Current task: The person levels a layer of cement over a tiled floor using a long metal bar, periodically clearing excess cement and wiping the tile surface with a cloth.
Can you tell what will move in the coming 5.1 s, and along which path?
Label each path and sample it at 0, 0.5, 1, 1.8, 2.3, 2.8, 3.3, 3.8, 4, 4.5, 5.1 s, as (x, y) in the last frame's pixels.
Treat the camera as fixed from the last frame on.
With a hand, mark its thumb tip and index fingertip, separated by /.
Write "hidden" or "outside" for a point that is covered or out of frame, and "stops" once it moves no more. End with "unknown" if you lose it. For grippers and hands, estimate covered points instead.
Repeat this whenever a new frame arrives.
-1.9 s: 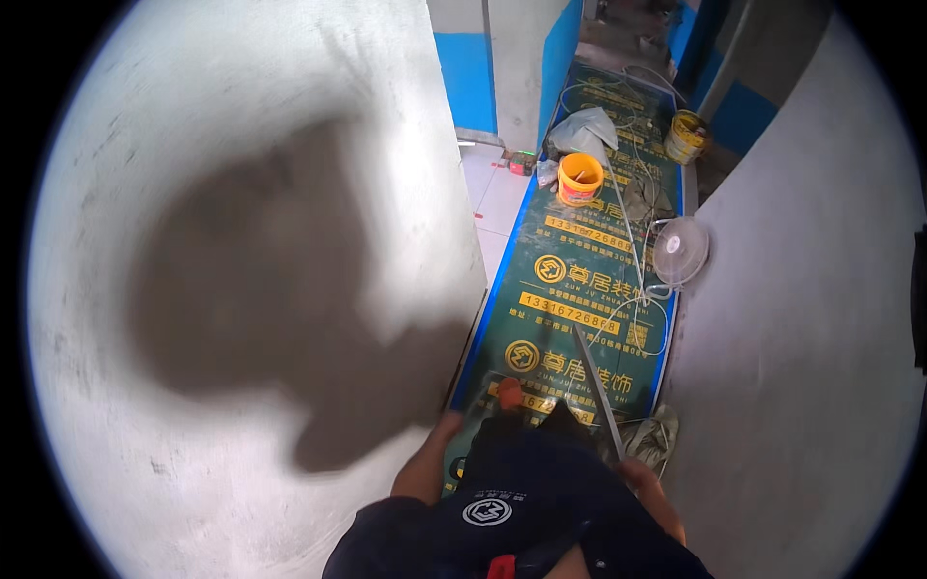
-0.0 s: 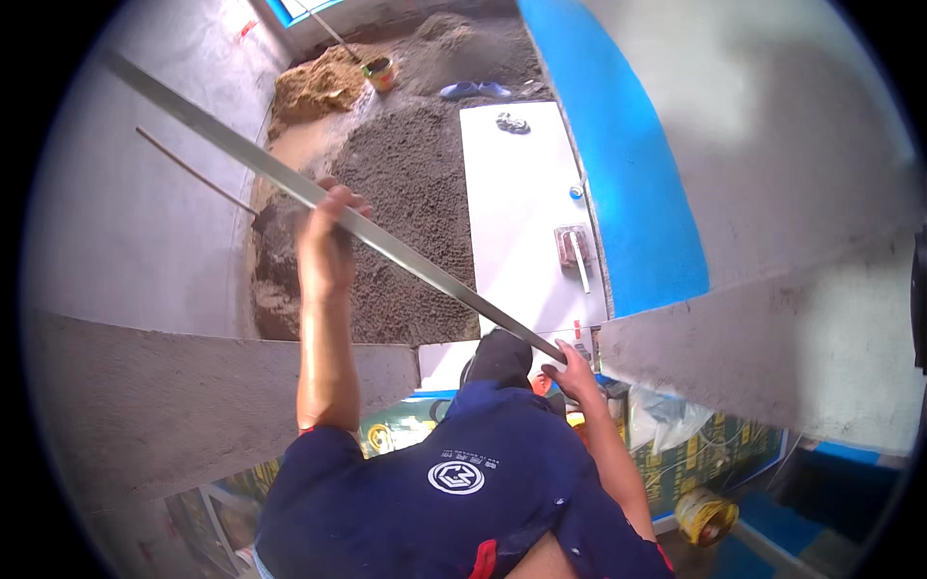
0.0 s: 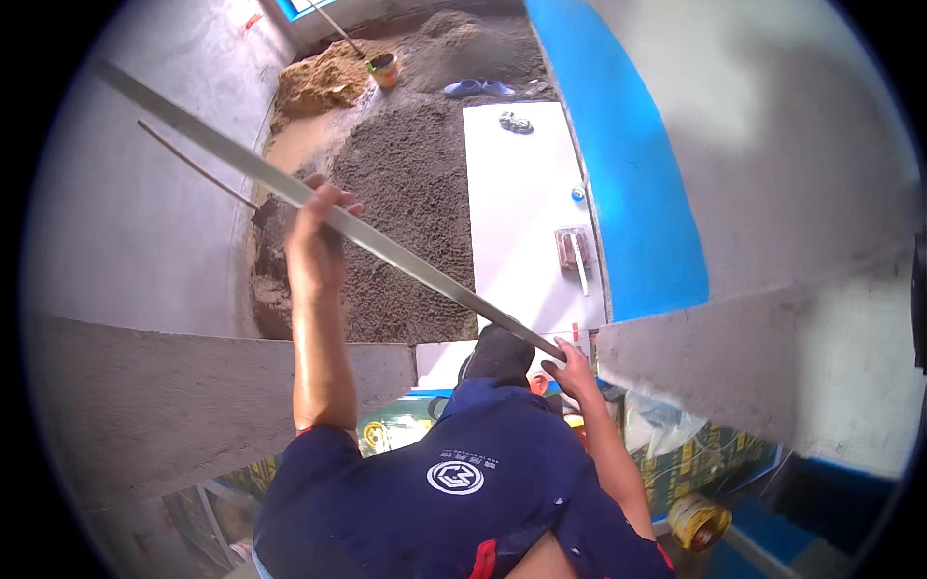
long metal screed bar: (365, 236) (354, 194) (365, 151) (498, 192) (498, 247) (502, 279) (482, 257) (475, 266) (482, 265) (460, 259) (427, 245)
left hand: (327, 189)/(325, 177) (331, 135)/(324, 142) (355, 65)/(339, 79) (485, 203)/(488, 205) (490, 258)/(493, 259) (499, 281)/(504, 290) (472, 242)/(479, 264) (471, 234)/(480, 255) (475, 257)/(480, 280) (457, 241)/(457, 263) (415, 254)/(411, 275)
right hand: (544, 364)/(559, 338) (548, 247)/(548, 239) (547, 140)/(542, 135) (496, 88)/(499, 90) (503, 139)/(501, 142) (509, 169)/(502, 173) (514, 153)/(508, 155) (511, 154)/(504, 157) (504, 165)/(499, 168) (512, 163)/(506, 163) (490, 180)/(487, 181)

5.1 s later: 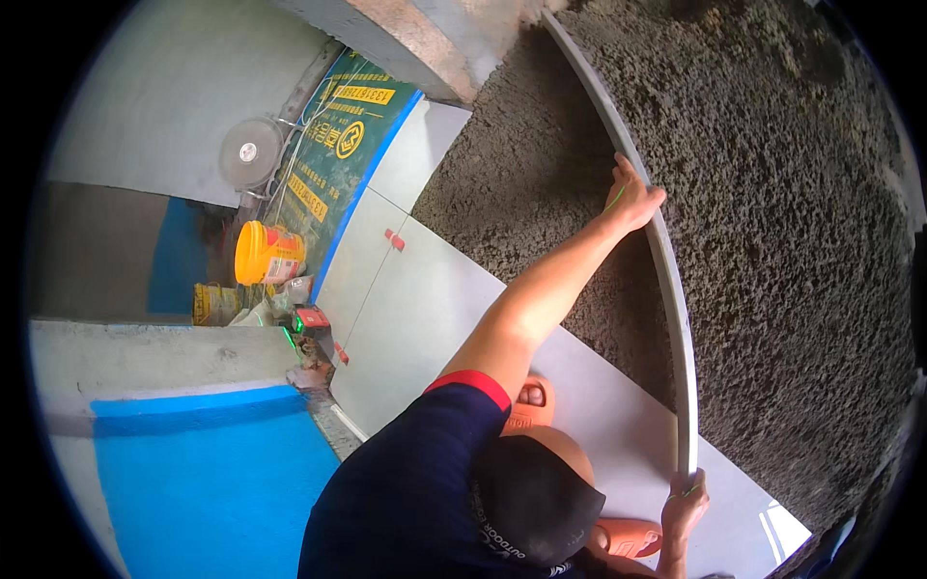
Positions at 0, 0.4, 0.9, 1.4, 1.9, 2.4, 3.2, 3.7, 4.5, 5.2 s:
long metal screed bar: (656, 232) (613, 270) (636, 247) (708, 239) (630, 225) (683, 219) (636, 301) (709, 362) (745, 367) (722, 386)
left hand: (655, 196)/(612, 160) (620, 262)/(586, 225) (646, 251)/(608, 202) (717, 298)/(692, 235) (647, 250)/(611, 197) (694, 252)/(669, 193) (652, 339)/(626, 280) (704, 420)/(700, 364) (726, 439)/(741, 384) (705, 470)/(719, 417)
right hand: (677, 484)/(684, 476) (658, 518)/(671, 507) (661, 488)/(670, 481) (663, 516)/(671, 517) (643, 486)/(656, 473) (635, 486)/(654, 469) (613, 534)/(628, 521) (611, 567)/(628, 556) (599, 567)/(615, 560) outside

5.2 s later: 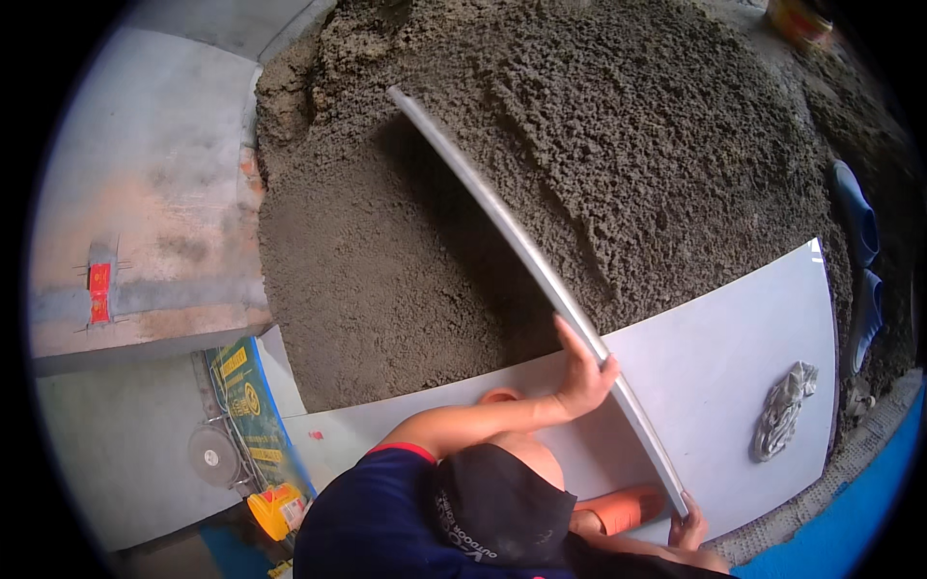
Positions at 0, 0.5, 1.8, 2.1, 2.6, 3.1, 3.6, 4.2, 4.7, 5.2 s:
long metal screed bar: (558, 292) (685, 198) (765, 310) (794, 307) (793, 328) (782, 226) (696, 153) (640, 216) (651, 160) (598, 238)
left hand: (613, 358)/(560, 320) (706, 231)/(670, 171) (760, 375)/(765, 308) (785, 357)/(793, 294) (766, 417)/(783, 361) (793, 289)/(791, 246) (693, 223)/(713, 172) (661, 322)/(667, 312) (668, 230)/(675, 209) (628, 314)/(634, 299)
right hand: (674, 513)/(686, 496) (678, 465)/(685, 464) (641, 524)/(651, 522) (648, 514)/(657, 509) (624, 535)/(628, 539) (707, 440)/(713, 441) (696, 393)/(705, 394) (667, 492)/(685, 482) (678, 421)/(690, 416) (686, 470)/(694, 462)

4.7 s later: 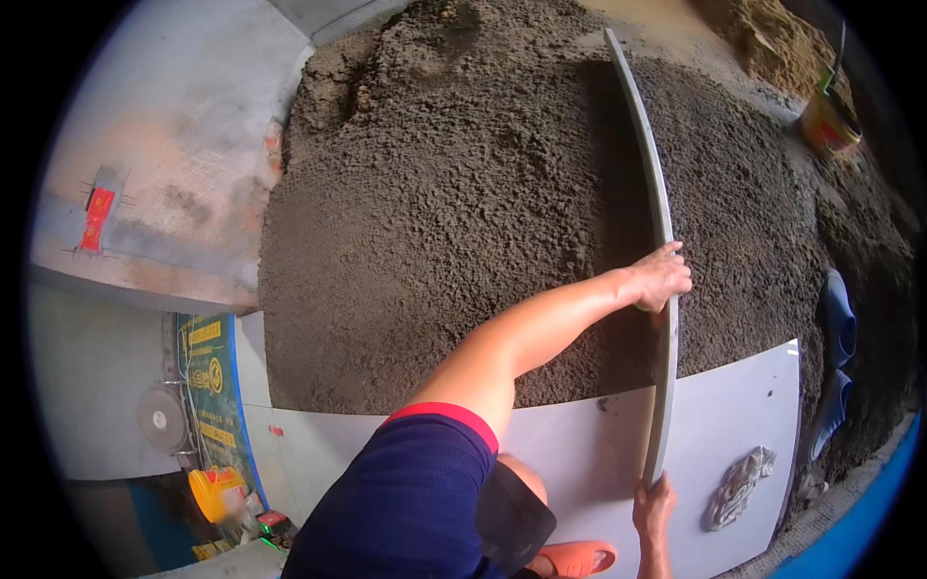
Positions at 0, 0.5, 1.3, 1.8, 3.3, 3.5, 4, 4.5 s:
long metal screed bar: (663, 246) (599, 307) (541, 362) (462, 400) (648, 294) (706, 306) (716, 361) (729, 355)
left hand: (664, 312)/(675, 295) (613, 382)/(623, 370) (577, 421)/(573, 412) (497, 436)/(479, 418) (655, 351)/(664, 335) (703, 347)/(718, 341) (529, 484)/(575, 478) (560, 516)/(606, 505)
right hand: (640, 483)/(651, 481) (639, 528)/(648, 522) (696, 526)/(699, 510) (688, 488)/(680, 476) (659, 537)/(672, 533) (645, 546)/(655, 543) (647, 552)/(656, 552) (680, 535)/(686, 532)

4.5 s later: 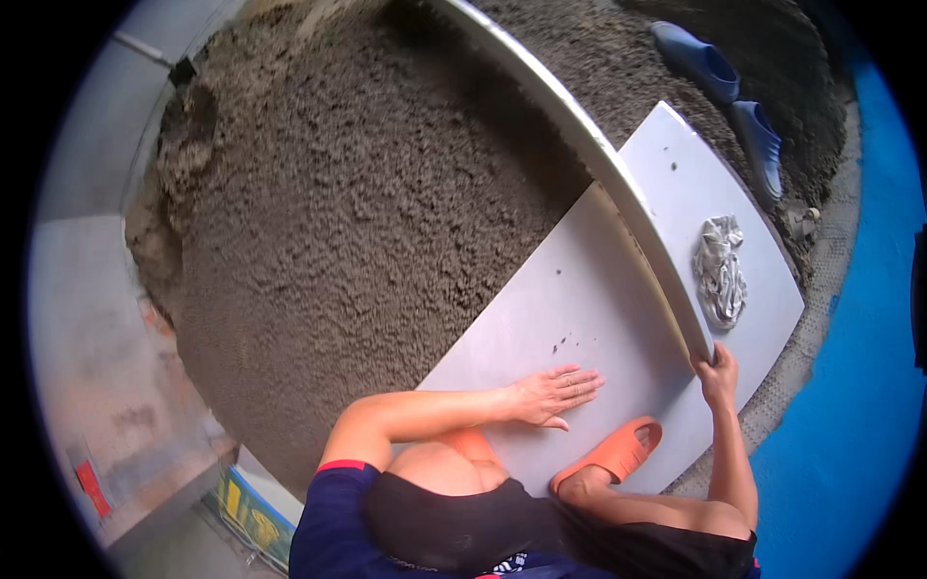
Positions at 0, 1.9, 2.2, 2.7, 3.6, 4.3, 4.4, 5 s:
long metal screed bar: (605, 166) (642, 117) (686, 138) (630, 120) (439, 121) (447, 159) (448, 163) (455, 158)
left hand: (565, 422)/(596, 383) (653, 167)/(667, 141) (698, 235)/(723, 217) (663, 321)/(700, 291) (508, 88)/(510, 61) (511, 177)/(493, 168) (502, 183)/(480, 176) (525, 193)/(476, 181)
right hand: (699, 355)/(704, 348) (697, 333)/(711, 335) (698, 368)/(706, 371) (675, 350)/(689, 358) (643, 323)/(658, 315) (627, 343)/(648, 343) stops

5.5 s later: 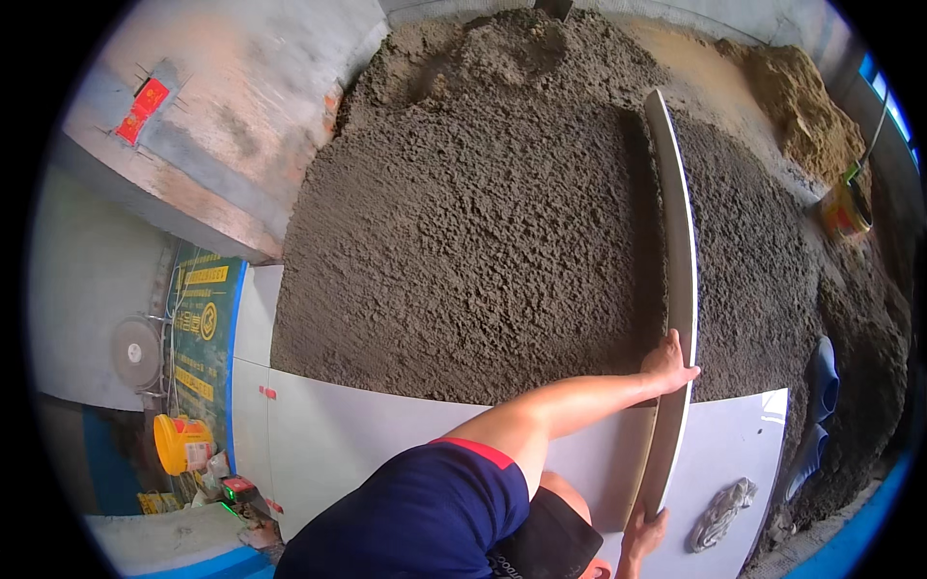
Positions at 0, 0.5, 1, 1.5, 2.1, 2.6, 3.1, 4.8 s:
long metal screed bar: (681, 304) (658, 307) (631, 279) (548, 197) (622, 137) (463, 88) (346, 78) (501, 78)
crumpled grey-white cloth: (721, 514) (721, 514) (721, 514) (690, 556) (747, 500) (683, 557) stops
small wooden-handled trowel: (788, 519) (788, 519) (788, 519) (788, 519) (788, 519) (782, 538) (769, 530) (779, 540)
left hand: (694, 370)/(672, 335) (668, 353)/(656, 343) (643, 251)/(637, 242) (564, 98)/(547, 85) (631, 116)/(613, 87) unknown
right hand: (642, 503)/(654, 512) (606, 517)/(617, 508) (658, 492)/(686, 481) (671, 553)/(686, 553) (732, 514)/(739, 503) (774, 535)/(764, 541) (771, 532)/(767, 533) (774, 540)/(764, 554)

